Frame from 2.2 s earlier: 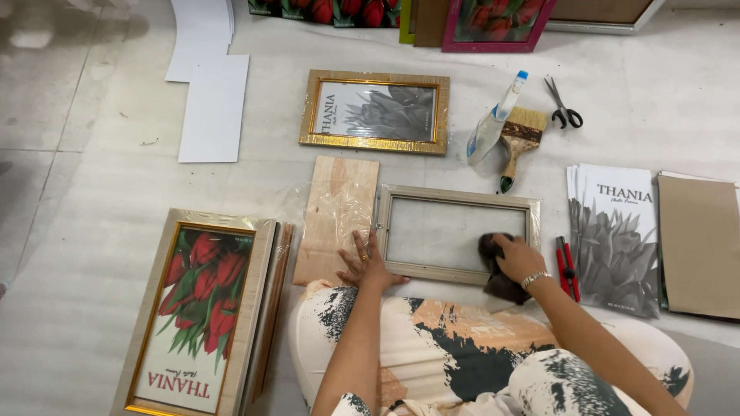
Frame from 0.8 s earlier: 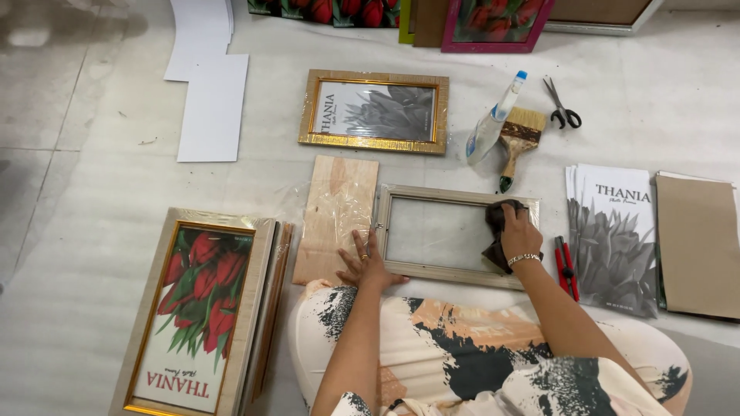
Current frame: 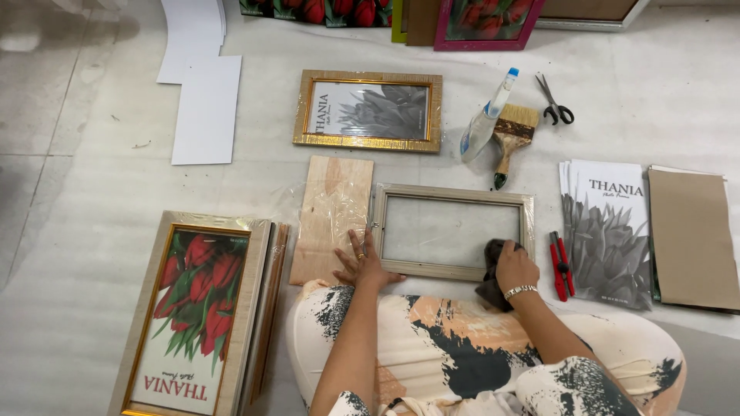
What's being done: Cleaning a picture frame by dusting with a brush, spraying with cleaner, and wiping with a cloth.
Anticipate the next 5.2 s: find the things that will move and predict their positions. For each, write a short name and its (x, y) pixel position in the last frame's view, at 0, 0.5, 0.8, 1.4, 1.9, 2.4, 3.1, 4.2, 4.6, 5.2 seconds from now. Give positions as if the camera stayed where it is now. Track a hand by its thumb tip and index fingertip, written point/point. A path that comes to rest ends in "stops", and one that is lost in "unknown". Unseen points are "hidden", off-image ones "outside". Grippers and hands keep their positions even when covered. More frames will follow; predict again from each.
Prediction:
dark wiping cloth: (494, 275) (493, 233) (501, 280) (481, 230) (474, 261) (452, 243) (436, 230) (406, 260) (410, 218) (408, 255)
right hand: (509, 256)/(511, 251) (501, 229)/(500, 207) (507, 266)/(503, 248) (485, 217)/(483, 200) (473, 253)/(464, 234) (452, 237)/(445, 220) (437, 221)/(436, 204) (411, 263)/(395, 249) (408, 212)/(399, 196) (410, 254)/(393, 246)

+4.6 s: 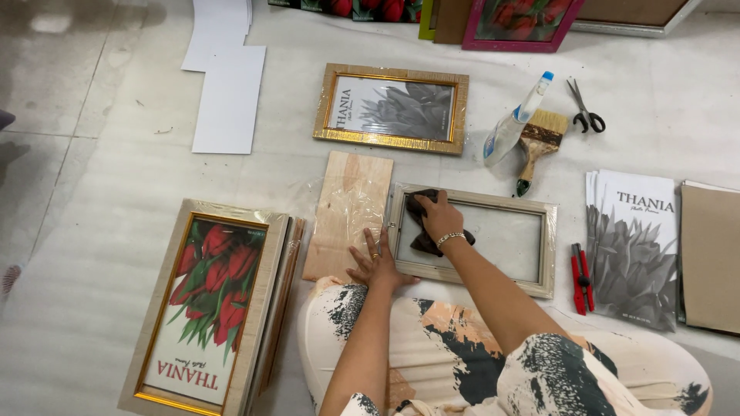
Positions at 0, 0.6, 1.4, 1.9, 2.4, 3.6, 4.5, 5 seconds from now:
dark wiping cloth: (427, 221) (423, 259) (429, 271) (435, 231) (464, 248) (496, 247) (516, 269) (519, 240)
right hand: (425, 215)/(417, 198) (426, 258)/(409, 248) (432, 269)/(416, 256) (437, 226)/(430, 204) (466, 244)/(455, 224) (499, 239)/(497, 219) (516, 257)/(516, 238) (523, 233)/(520, 213)

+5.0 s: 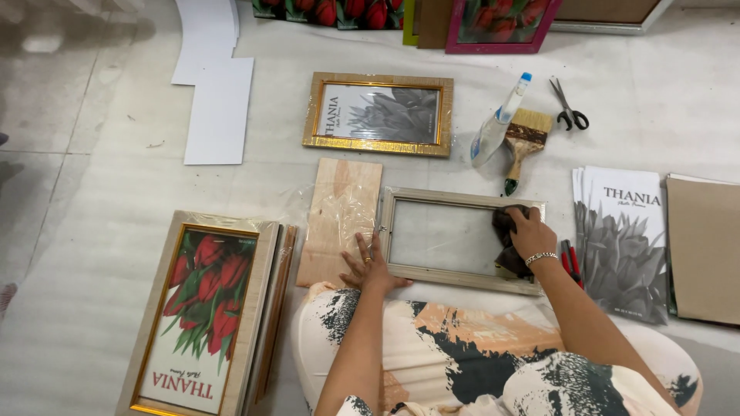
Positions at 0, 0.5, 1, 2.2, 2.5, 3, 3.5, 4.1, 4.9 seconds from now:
dark wiping cloth: (510, 239) (512, 277) (498, 281) (507, 270) (472, 267) (423, 260) (485, 252) (446, 245) (413, 232)
right hand: (513, 232)/(509, 212) (516, 265)/(520, 249) (498, 267)/(490, 251) (514, 258)/(504, 244) (476, 255)/(473, 236) (431, 259)/(413, 244) (487, 245)/(494, 229) (457, 246)/(443, 221) (410, 229)/(412, 206)

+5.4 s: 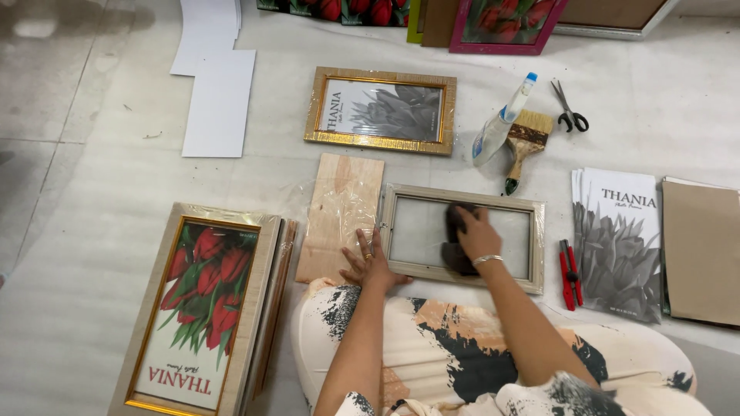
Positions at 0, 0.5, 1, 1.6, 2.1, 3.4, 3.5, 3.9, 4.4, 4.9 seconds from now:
dark wiping cloth: (458, 238) (491, 239) (402, 237) (500, 252) (402, 257) (473, 262) (509, 268) (461, 257) (445, 256) (501, 263)
left hand: (409, 281)/(375, 231) (407, 280)/(374, 230) (410, 281)/(375, 229) (409, 282)/(375, 232) (390, 274)/(374, 233) (407, 280)/(374, 231) stops
right hand: (460, 232)/(458, 209) (497, 227)/(515, 215) (399, 234)/(400, 210) (508, 246)/(518, 229) (400, 259)/(394, 239) (478, 257)/(466, 247) (517, 260)/(504, 250) (459, 251)/(445, 243) (448, 249)/(431, 249) (506, 258)/(488, 250)

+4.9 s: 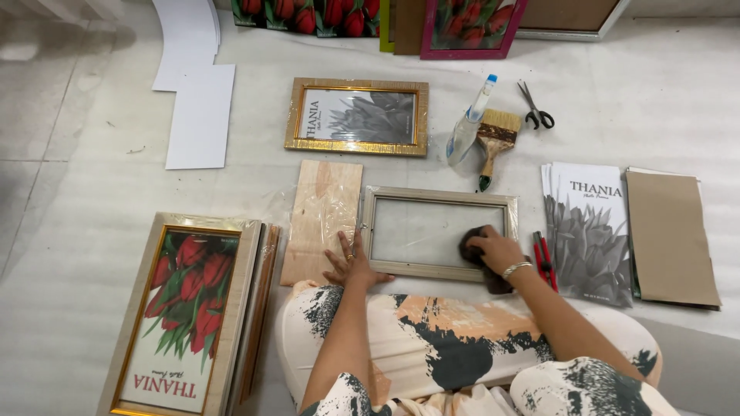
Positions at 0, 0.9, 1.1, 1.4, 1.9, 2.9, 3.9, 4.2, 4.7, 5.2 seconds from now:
dark wiping cloth: (482, 258) (515, 258) (461, 256) (393, 247) (504, 252) (495, 243) (500, 246) (458, 242) (430, 247) (433, 237)
left hand: (391, 278)/(356, 230) (393, 281)/(359, 234) (393, 281)/(358, 233) (386, 279)/(358, 231) (391, 281)/(357, 233) (390, 280)/(356, 232) (395, 267)/(360, 230) (360, 237)/(309, 242) (358, 245)/(310, 238) (358, 243)/(309, 236)
right hand: (487, 252)/(469, 245) (519, 254)/(498, 252) (463, 256)/(448, 247) (395, 244)/(381, 237) (507, 244)/(496, 230) (504, 239)/(494, 226) (505, 240)/(499, 224) (455, 237)/(451, 220) (432, 247)/(417, 231) (430, 231)/(429, 214)

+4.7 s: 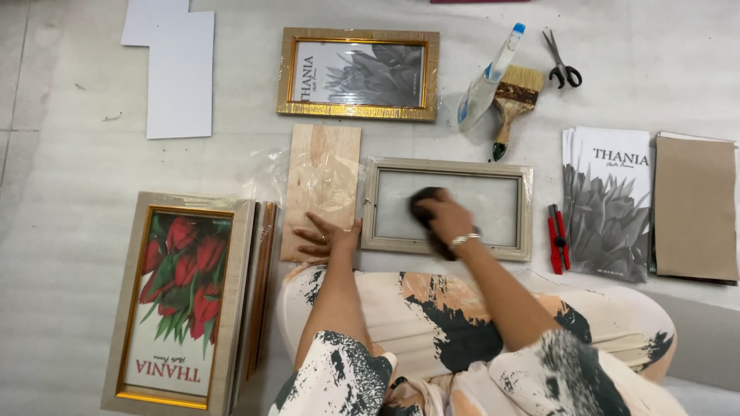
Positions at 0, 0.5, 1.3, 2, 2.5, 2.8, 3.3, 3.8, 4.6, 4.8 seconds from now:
dark wiping cloth: (432, 221) (436, 209) (483, 206) (483, 207) (403, 198) (431, 217) (432, 217) (492, 230) (419, 227) (497, 234)
right hand: (435, 220)/(419, 204) (432, 203)/(432, 184) (484, 198)/(494, 183) (484, 200)/(487, 181) (398, 193)/(408, 173) (432, 217)/(425, 194) (434, 213)/(429, 194) (495, 227)/(483, 213) (423, 222)/(406, 223) (504, 229)/(485, 228)

